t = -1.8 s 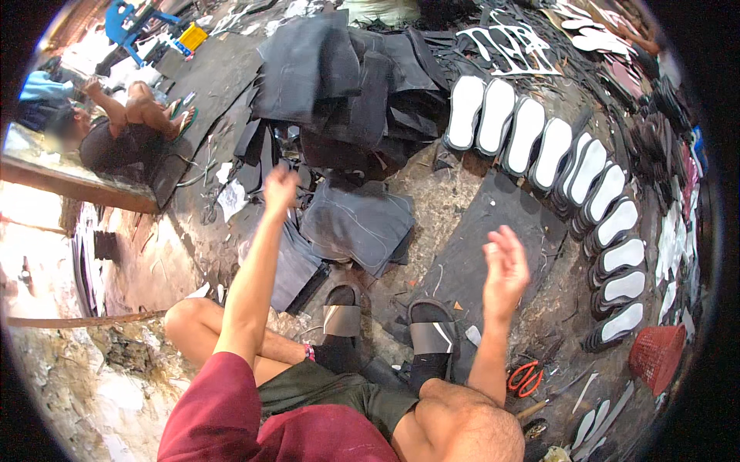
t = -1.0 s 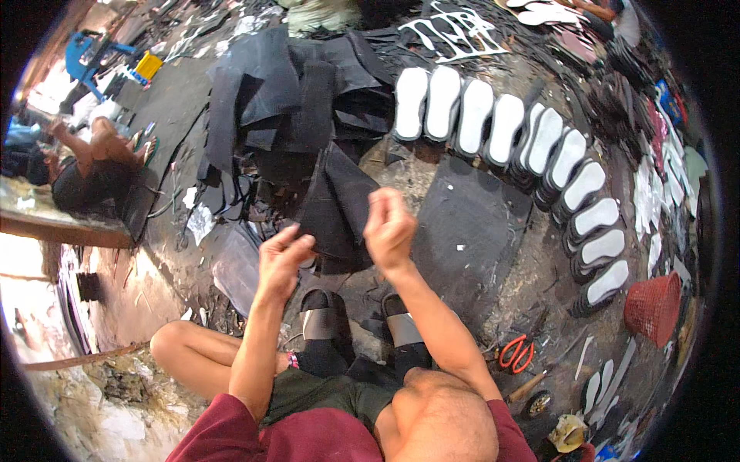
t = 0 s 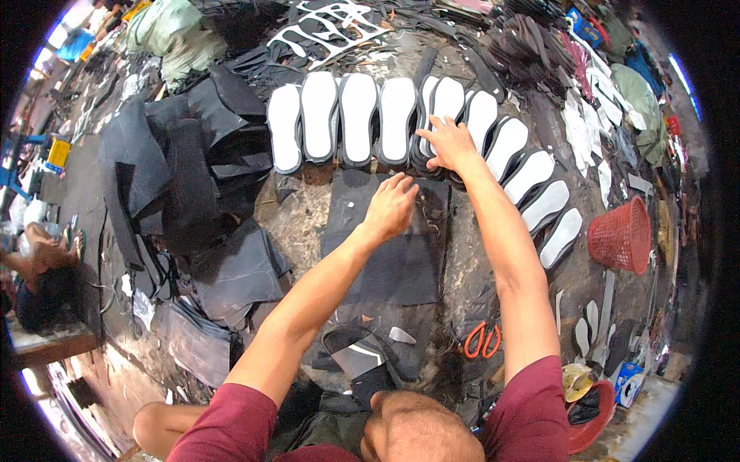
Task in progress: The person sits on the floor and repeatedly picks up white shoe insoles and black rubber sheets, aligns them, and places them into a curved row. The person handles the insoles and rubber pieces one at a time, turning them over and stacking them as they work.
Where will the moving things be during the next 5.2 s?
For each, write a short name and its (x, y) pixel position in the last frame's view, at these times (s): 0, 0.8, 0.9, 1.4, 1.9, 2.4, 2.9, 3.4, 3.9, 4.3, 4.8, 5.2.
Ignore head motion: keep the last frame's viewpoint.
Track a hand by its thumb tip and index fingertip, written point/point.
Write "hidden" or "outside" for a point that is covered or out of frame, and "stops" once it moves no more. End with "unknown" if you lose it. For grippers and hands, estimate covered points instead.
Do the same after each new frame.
black rubber sheet: (391, 268) (391, 268) (391, 268) (391, 268) (391, 268) (391, 268) (404, 253) (381, 253) (381, 253) (381, 253) (379, 254) (420, 263)
white insole with black backing: hidden hidden hidden (370, 189) (370, 254) (405, 290) (522, 274) (432, 259) (384, 284) (383, 284) (388, 283) (384, 278)
white insole with black backing: hidden (442, 125) (439, 124) (409, 209) (414, 261) (501, 304) stops
dark sole-shaped piece: (447, 106) (463, 80) (467, 65) (507, 90) (507, 90) hidden hidden hidden hidden hidden hidden hidden
left hand: (410, 206)/(416, 185) (435, 189)/(430, 160) (435, 182)/(427, 154) (406, 260)/(400, 229) (348, 316)/(367, 280) (379, 332)/(383, 296) (386, 273)/(390, 261) (370, 263)/(366, 244) (334, 289)/(323, 283) (334, 290)/(323, 285) (369, 297)/(370, 279) (374, 272)/(389, 275)
right hand: (438, 167)/(424, 133) (471, 87)/(466, 70) (487, 57)/(479, 39) (394, 295)/(428, 241) (425, 332)/(435, 287) (481, 325)/(511, 307) (576, 311)/(585, 299) (493, 280)/(498, 267) (431, 291)/(441, 281) (429, 291)/(439, 281) (434, 291)/(451, 281) (431, 307)/(439, 287)

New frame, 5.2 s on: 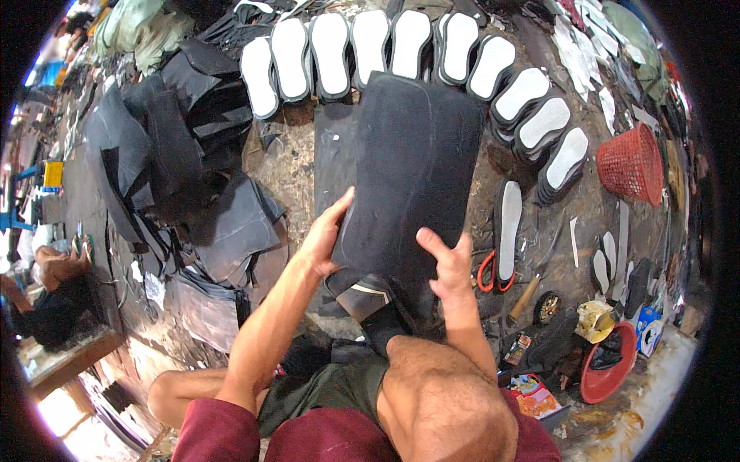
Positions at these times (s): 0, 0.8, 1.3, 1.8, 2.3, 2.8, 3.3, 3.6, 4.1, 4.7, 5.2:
black rubber sheet: (407, 179) (391, 235) (363, 219) (363, 219) (363, 219) (363, 219) (363, 219) (363, 219) (363, 219) (363, 219) (362, 213)
white insole with black backing: (380, 209) (362, 193) stops
white insole with black backing: (509, 229) (509, 229) (486, 209) (435, 239) (424, 243) (421, 229) (408, 245) (420, 255) (396, 244) (377, 232) (373, 230)
left hand: (360, 197)/(379, 201) (378, 234)/(373, 214) (460, 256)/(447, 215) (397, 253)/(413, 214) (386, 256)/(408, 216) (413, 226)/(407, 214) (386, 241)/(390, 217) (388, 252)/(397, 243) (345, 256)/(342, 244) (328, 240)/(317, 228) (327, 237)/(316, 225)
right hand: (429, 230)/(437, 209) (433, 197)/(445, 178) (452, 205)/(532, 172) (453, 207)/(466, 187) (471, 186)/(461, 175) (441, 217)/(445, 192) (462, 185)/(454, 174) (508, 241)/(484, 199) (450, 223)/(455, 209) (425, 224)/(432, 210) (423, 222)/(435, 209)

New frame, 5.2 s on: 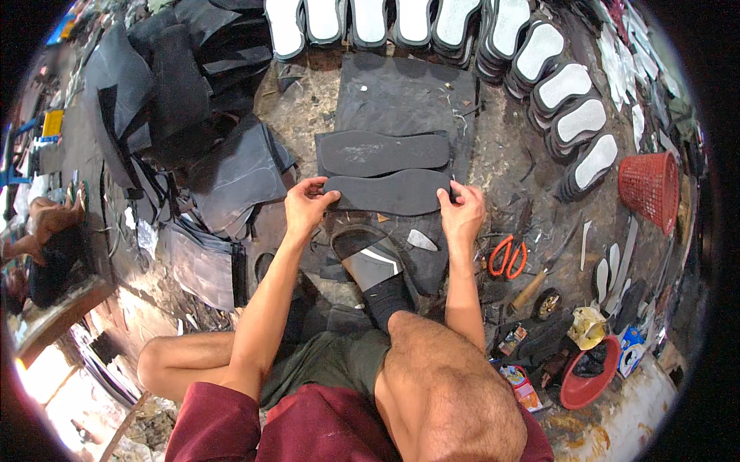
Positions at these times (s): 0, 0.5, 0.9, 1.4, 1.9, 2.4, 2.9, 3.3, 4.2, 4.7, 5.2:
black rubber sheet: (384, 173) (381, 182) (304, 191) (276, 226) (301, 233) (370, 195) (375, 232) (349, 184) (340, 171) (123, 99) (123, 99)
black rubber sheet: (237, 171) (237, 171) (237, 171) (237, 171) (237, 171) (237, 171) (237, 171) (237, 171) (237, 171) (233, 179) (195, 171)
white insole with black backing: (384, 152) (377, 159) (372, 161) (359, 169) (397, 164) hidden hidden hidden hidden hidden hidden
left hand: (337, 194)/(326, 180) (327, 210)/(327, 199) (317, 144)/(341, 134) (295, 137)/(357, 100) (308, 153)/(377, 111) (249, 117)/(249, 83) (338, 169)/(344, 174) (259, 105)/(276, 116) (212, 170)/(235, 165) (211, 207)/(193, 205) (217, 211)/(210, 194)
right hand: (441, 192)/(455, 181) (432, 192)/(450, 183) (365, 317)/(350, 302) (393, 252)/(394, 222) (398, 213)/(423, 187) (393, 193)/(423, 135) (399, 176)/(387, 163) (451, 150)/(424, 148) (438, 97)/(425, 87) (354, 148)/(363, 125) (220, 233)/(221, 198)

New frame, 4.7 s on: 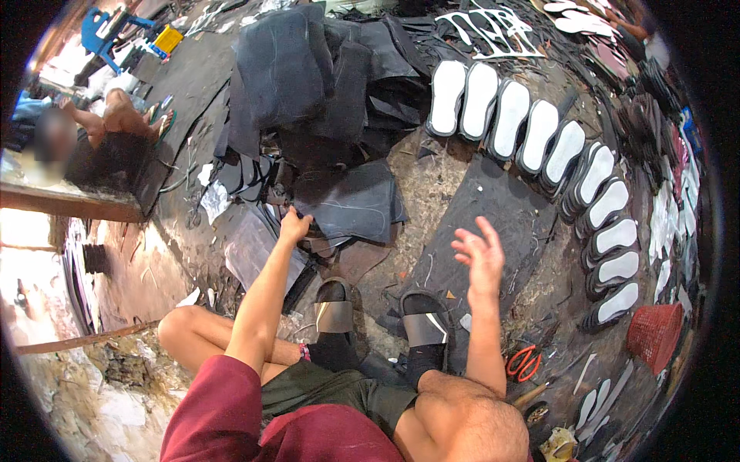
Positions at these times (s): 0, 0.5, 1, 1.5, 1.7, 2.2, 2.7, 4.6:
black rubber sheet: (347, 202) (380, 187) (397, 193) (396, 205) (463, 218) (528, 245) stops
black rubber sheet: hidden hidden hidden (345, 219) (343, 194) (367, 200) stops
dark sole-shaped piece: hidden hidden hidden hidden hidden (609, 183) (608, 183) (655, 154)
left hand: (308, 212)/(292, 200) (356, 225)/(352, 207) (364, 227)/(352, 209) (335, 220)/(331, 193) (295, 200)/(288, 185) (441, 210)/(450, 194) (562, 223)/(580, 207) (583, 212)/(571, 190)
right hand: (474, 236)/(482, 220) (355, 244)/(370, 218) (376, 229)/(370, 227) (390, 231)/(388, 228) (497, 250)/(497, 247) (579, 225)/(591, 200) (586, 205)/(588, 184) (652, 201)/(659, 185)

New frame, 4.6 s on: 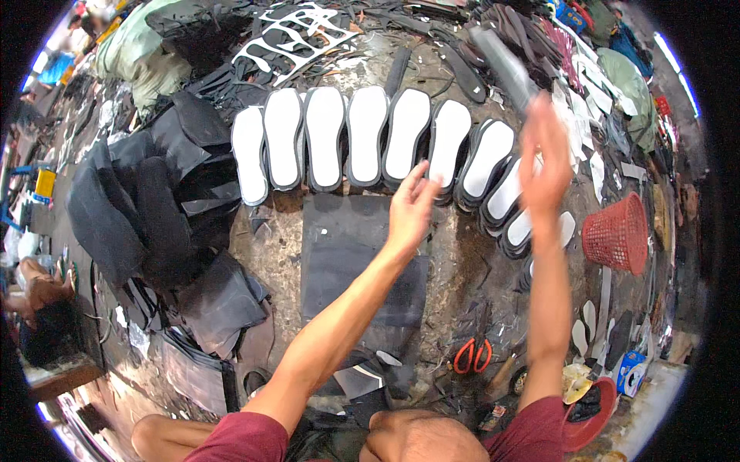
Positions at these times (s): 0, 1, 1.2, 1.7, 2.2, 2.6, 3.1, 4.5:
black rubber sheet: (353, 277) (353, 277) (353, 277) (353, 277) (390, 268) (386, 264) (366, 260) (374, 324)
white insole with black backing: hidden (344, 322) (310, 334) (387, 329) (517, 321) (480, 295) (366, 305) (395, 331)
white insole with black backing: (449, 141) (378, 287) (409, 319) (482, 319) (473, 343) stops
dark sole-shaped piece: (504, 66) (475, 92) stops
left hand: (438, 189)/(417, 166) (337, 360)/(343, 299) (279, 368)/(302, 328) (369, 367)/(369, 329) (372, 286)/(377, 274) (378, 264)/(376, 247) (314, 293)/(308, 284) (351, 324)/(365, 314)
right hand: (528, 127)/(530, 101) (386, 369)/(384, 332) (452, 360)/(444, 333) (476, 351)/(491, 333) (559, 329)/(577, 320) (531, 300)/(549, 283) (415, 300)/(427, 281) (446, 319)/(459, 288)

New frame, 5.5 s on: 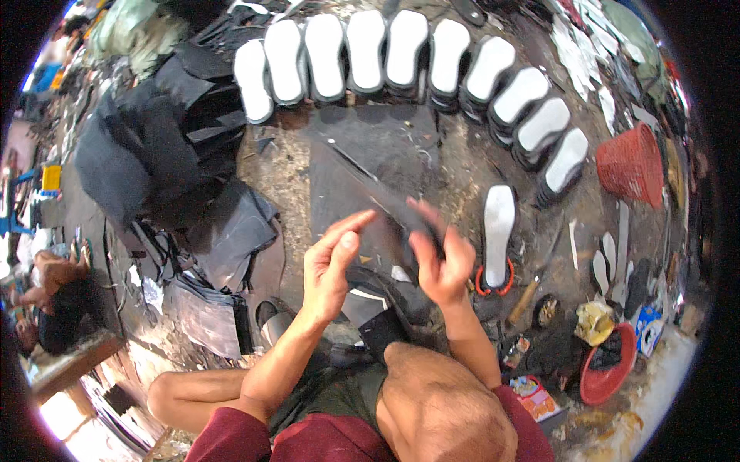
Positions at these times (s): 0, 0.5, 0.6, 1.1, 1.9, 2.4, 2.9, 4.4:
black rubber sheet: (382, 196) (353, 218) (353, 218) (353, 218) (353, 218) (353, 218) (353, 218) (273, 298)
white insole with black backing: (391, 206) (339, 196) (339, 196) (339, 196) (339, 196) (339, 196) (339, 196) (323, 241)
white insole with black backing: (498, 234) (474, 202) (444, 207) (429, 230) (455, 252) (363, 232) (364, 231) hidden
left hand: (367, 236)/(362, 207) (434, 234)/(419, 205) (434, 223)/(425, 197) (407, 213)/(388, 174) (420, 305)/(419, 257) (326, 235)/(315, 225) (326, 232)/(313, 225) (280, 189)/(325, 193)
right hand: (407, 236)/(413, 206) (453, 223)/(516, 180) (429, 237)/(487, 180) (449, 182)/(450, 170) (499, 234)/(526, 192) (421, 226)/(433, 207) (414, 225)/(426, 210) (356, 296)/(350, 290)

